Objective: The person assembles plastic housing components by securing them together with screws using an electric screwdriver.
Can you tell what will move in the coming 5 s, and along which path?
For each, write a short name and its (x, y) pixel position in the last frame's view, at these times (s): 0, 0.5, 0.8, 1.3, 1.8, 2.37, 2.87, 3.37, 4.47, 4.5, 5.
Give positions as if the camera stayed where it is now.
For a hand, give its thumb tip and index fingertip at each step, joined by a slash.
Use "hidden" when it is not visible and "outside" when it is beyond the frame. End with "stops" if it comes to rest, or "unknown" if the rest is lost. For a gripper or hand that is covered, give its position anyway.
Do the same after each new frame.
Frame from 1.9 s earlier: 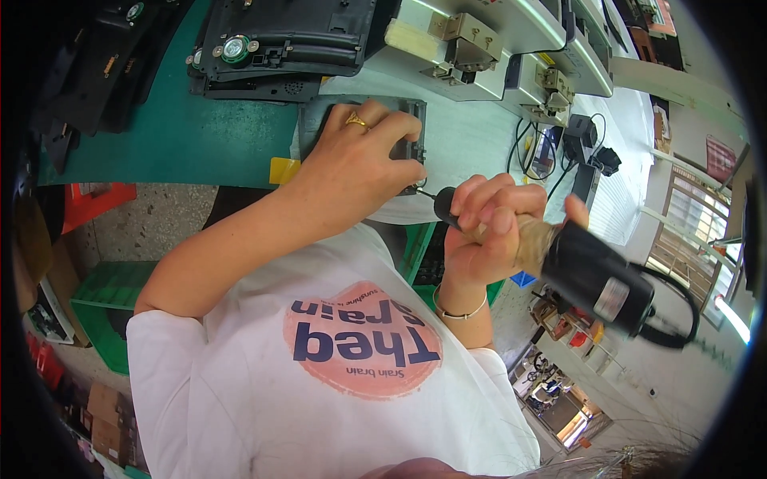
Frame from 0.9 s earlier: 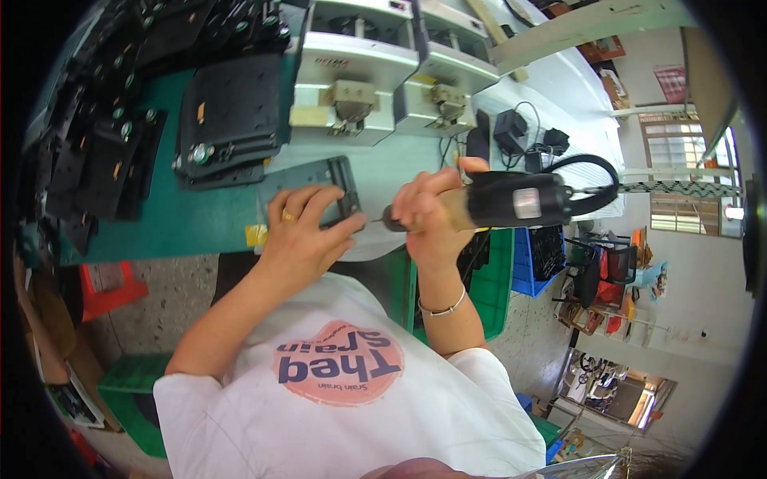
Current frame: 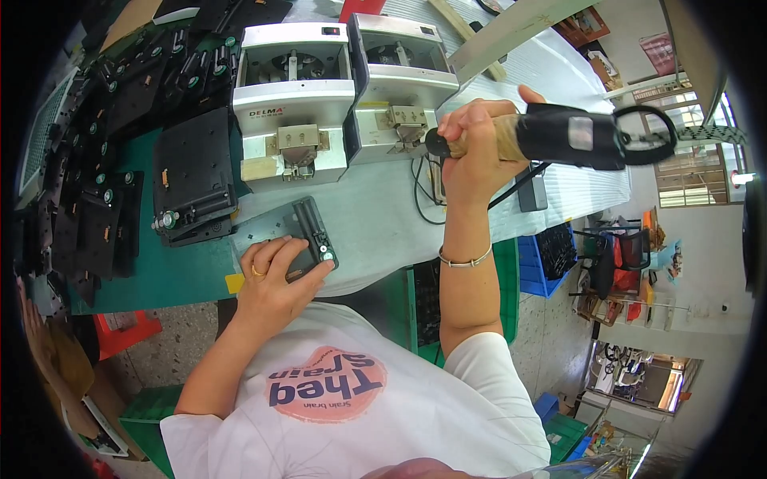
black electric screwdriver with taped grip: (530, 135) (517, 137) (521, 139) (493, 101) (443, 231) (381, 252) (345, 264) (345, 246) (527, 172) (532, 165) (523, 145)
right hand: (467, 104)/(516, 81) (456, 113)/(506, 86) (467, 110)/(518, 90) (436, 93)/(473, 60) (390, 242)/(431, 161) (312, 261)/(340, 204) (282, 275)/(298, 204) (285, 256)/(309, 196) (473, 140)/(533, 122) (483, 131)/(541, 116) (477, 112)/(531, 97)

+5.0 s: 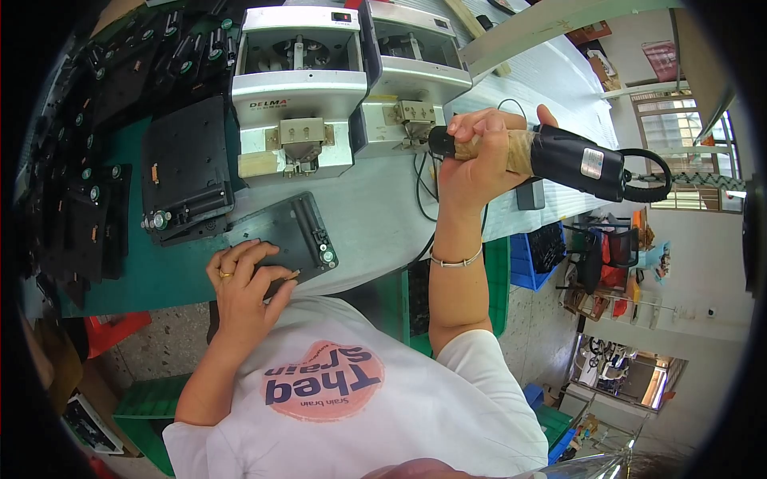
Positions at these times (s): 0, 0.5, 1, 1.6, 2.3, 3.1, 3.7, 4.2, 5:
black electric screwdriver with taped grip: (536, 153) (492, 72) (410, 265) (338, 286) (327, 258) (335, 273) (400, 260) (393, 261) (383, 266)
right hand: (492, 117)/(546, 105) (435, 71)/(465, 33) (346, 265)/(397, 175) (286, 292)/(314, 223) (263, 266)/(302, 183) (275, 273)/(304, 204) (332, 257)/(388, 191) (323, 264)/(371, 196) (315, 268)/(368, 197)

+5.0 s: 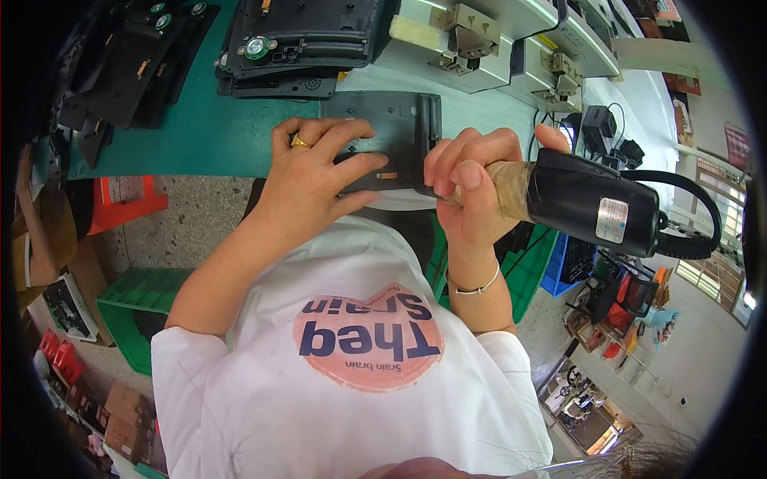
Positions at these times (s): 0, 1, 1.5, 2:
black electric screwdriver with taped grip: (542, 193) (609, 214) (598, 200) (584, 190)
black plastic housing plate: (383, 140) (388, 156) outside outside
left hand: (363, 199)/(374, 168) (381, 205)/(392, 143) outside outside
right hand: (461, 167)/(545, 118) (594, 189)/(625, 168) (582, 173)/(614, 155) (562, 163)/(595, 142)

